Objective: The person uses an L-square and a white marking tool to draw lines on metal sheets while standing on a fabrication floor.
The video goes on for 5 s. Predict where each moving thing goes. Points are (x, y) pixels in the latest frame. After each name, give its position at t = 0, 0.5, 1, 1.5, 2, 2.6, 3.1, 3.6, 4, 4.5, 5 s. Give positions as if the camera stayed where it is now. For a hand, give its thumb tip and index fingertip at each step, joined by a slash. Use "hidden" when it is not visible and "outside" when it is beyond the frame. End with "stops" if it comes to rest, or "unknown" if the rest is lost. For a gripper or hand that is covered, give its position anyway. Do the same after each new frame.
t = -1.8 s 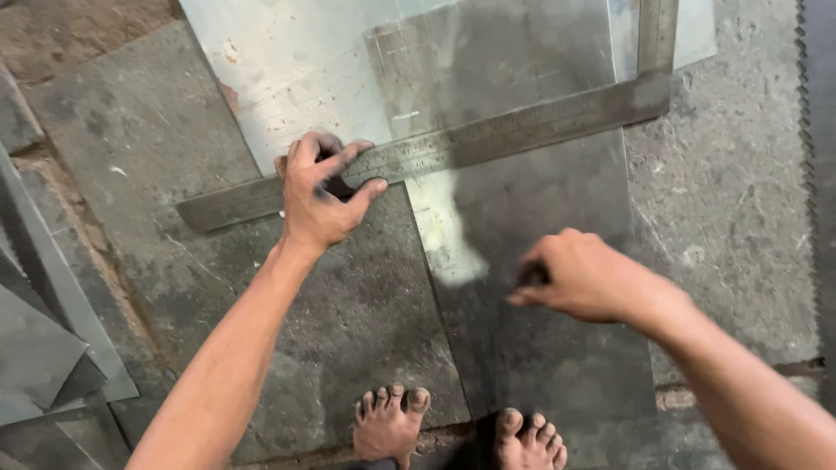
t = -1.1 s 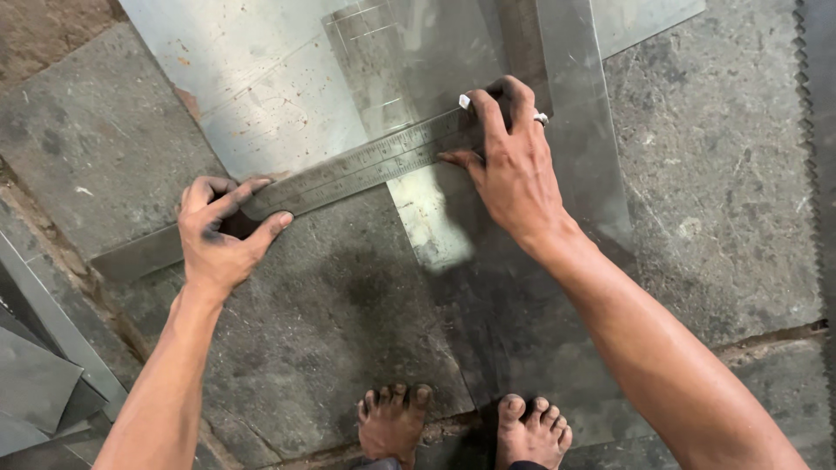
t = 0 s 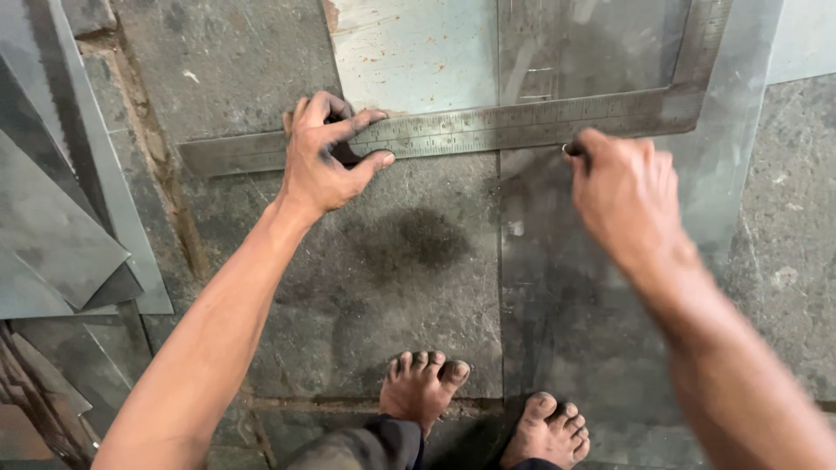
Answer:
steel L-square: (486, 129) (481, 127) (479, 108) (582, 36) (498, 203) (493, 229) (499, 238) (500, 239) (497, 214) (494, 218) (505, 204)
small pen-like marking tool: (573, 153) (562, 172) (585, 258) (631, 323) (594, 390) (547, 459) (539, 464) (539, 460) (544, 447) (537, 212) (532, 210)
left hand: (390, 167)/(382, 121) (393, 163)/(385, 115) (387, 150)/(372, 104) (435, 178)/(423, 137) (548, 284)/(500, 252) (429, 85)/(451, 65) (426, 94)/(468, 79) (420, 97)/(465, 79) (426, 79)/(467, 64) (473, 132)/(468, 40) (494, 145)/(483, 57)
right hand: (571, 152)/(578, 149) (552, 164)/(554, 148) (563, 257)/(579, 245) (612, 320)/(640, 301) (568, 380)/(606, 356) (525, 442)/(564, 446) (520, 445)/(560, 448) (523, 441)/(560, 446) (528, 430)/(563, 435) (534, 226)/(535, 206) (545, 232)/(538, 172)

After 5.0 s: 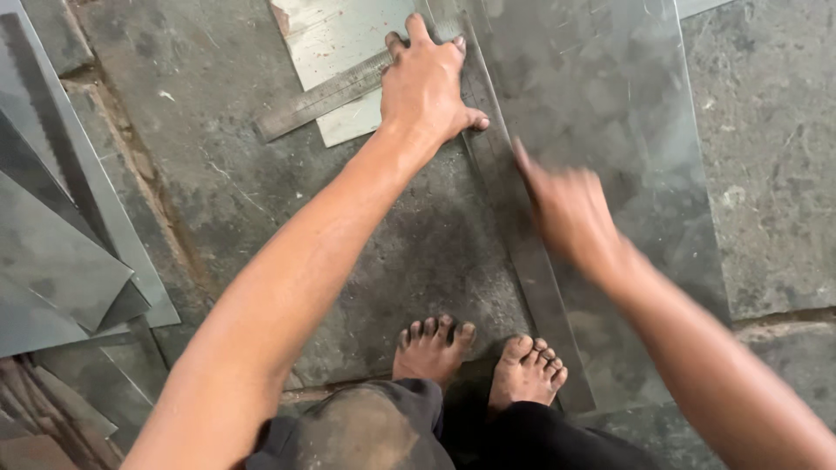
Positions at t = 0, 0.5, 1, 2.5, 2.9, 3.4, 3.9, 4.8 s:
steel L-square: (502, 180) (524, 181) (513, 184) (520, 192) (530, 172) (564, 164) (632, 163) (667, 309)
small pen-like marking tool: (529, 183) (611, 385) (596, 402) (537, 118) (579, 270) (643, 371) (692, 345) (693, 395)
left hand: (483, 128)/(459, 49) (424, 80)/(456, 47) (422, 64)/(441, 39) (484, 128)/(442, 62) (498, 111)/(447, 47) (445, 40)/(474, 4) (560, 2)/outside (711, 325)/(740, 280)
right hand: (545, 202)/(528, 146) (592, 395)/(622, 373) (570, 399)/(608, 390) (537, 135)/(539, 91) (583, 278)/(573, 224) (621, 382)/(656, 359) (665, 343)/(710, 333) (674, 382)/(721, 378)

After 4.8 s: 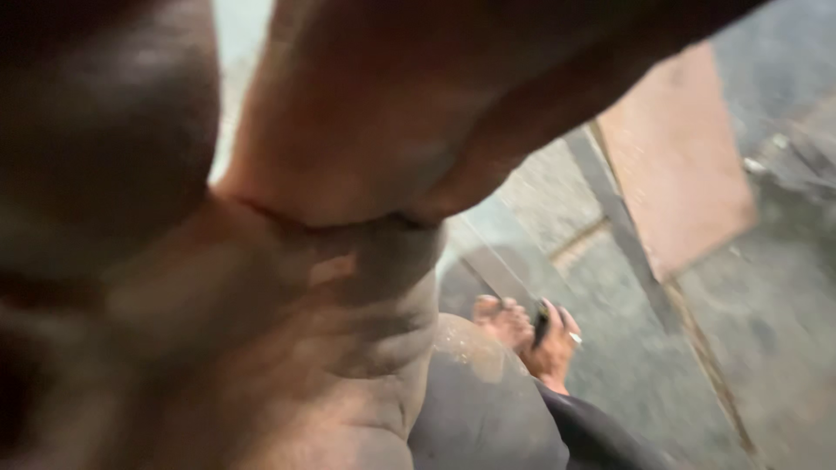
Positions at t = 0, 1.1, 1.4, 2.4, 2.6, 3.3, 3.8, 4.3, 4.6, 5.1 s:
steel L-square: (494, 270) (393, 150) (400, 153) (397, 159) (393, 149) (390, 136) (417, 129) (409, 138) (406, 136) (406, 130)
small pen-like marking tool: (541, 324) (535, 316) (538, 308) (530, 252) (440, 163) (486, 230) (549, 284) (546, 293) stops
left hand: (433, 204)/(434, 173) (287, 82)/(313, 57) (286, 86)/(308, 53) (295, 90)/(311, 65) (324, 93)/(302, 52) (356, 105)/(306, 43) (295, 56)/(306, 26) (292, 71)/(316, 37) (297, 72)/(322, 39) (296, 51)/(317, 16)
right hand: (527, 323)/(547, 300) (514, 313)/(539, 294) (518, 309)/(543, 289) (525, 257)/(524, 235) (435, 166)/(430, 146) (493, 236)/(479, 203) (532, 290)/(555, 265) (529, 296)/(550, 272) stops

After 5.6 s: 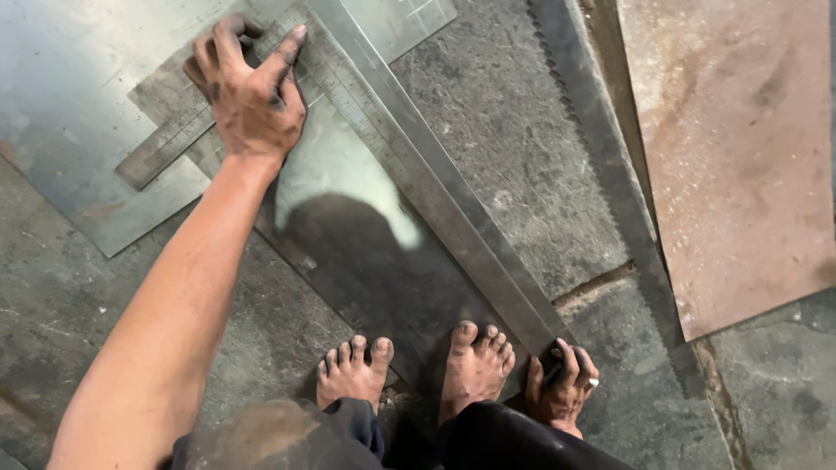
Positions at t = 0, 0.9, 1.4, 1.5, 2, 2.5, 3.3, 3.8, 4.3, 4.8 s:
steel L-square: (415, 176) (418, 171) (414, 169) (415, 172) (417, 159) (456, 101) (357, 85) (293, 61) (284, 66) (207, 40)
small pen-like marking tool: (553, 364) (557, 359) (397, 94) (412, 111) (483, 196) (520, 237) (550, 330) (538, 271) (561, 348) (579, 198)
dark grey rectangular metal sheet: (363, 202) (363, 202) (363, 202) (363, 202) (363, 202) (363, 202) (363, 202) (362, 234) (360, 227) (334, 163)
left hand: (276, 80)/(300, 43) (288, 79)/(309, 33) (362, 126)/(304, 28) (360, 120)/(306, 24) (304, 89)/outside (322, 16)/outside (370, 120)/(314, 118) (279, 188)/(223, 199) (284, 185)/(219, 193) (227, 151)/(159, 169)
right hand: (536, 359)/(563, 342) (540, 361)/(565, 339) (409, 118)/(400, 76) (376, 73)/(342, 19) (481, 204)/(479, 178) (499, 239)/(526, 207) (535, 319)/(563, 304) (503, 290)/(529, 258) (532, 361)/(571, 329) (530, 206)/(579, 190)

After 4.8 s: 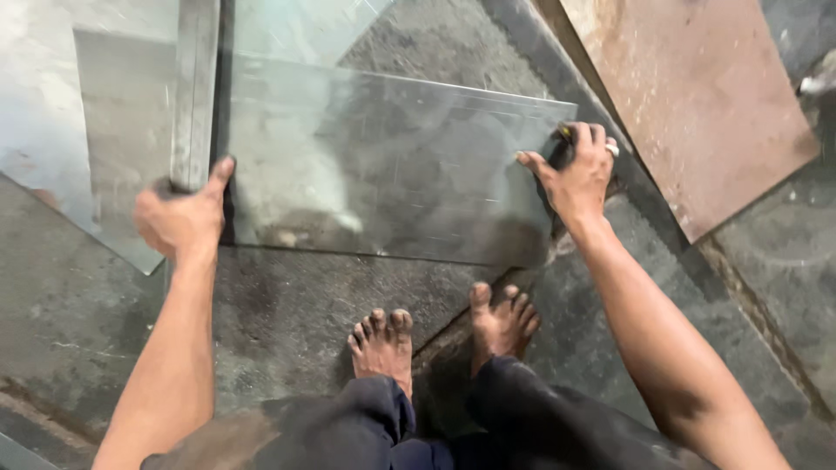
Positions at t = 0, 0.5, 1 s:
steel L-square: (196, 72) (158, 191) (263, 146)
small pen-like marking tool: (563, 141) (467, 71) (460, 216)
dark grey rectangular metal sheet: (327, 157) (290, 197) (267, 228)
left hand: (231, 167)/(177, 195) (201, 264)/(180, 290) (283, 160)/(256, 133)
right hand: (518, 160)/(562, 133) (444, 106)/(464, 66) (454, 215)/(452, 209)

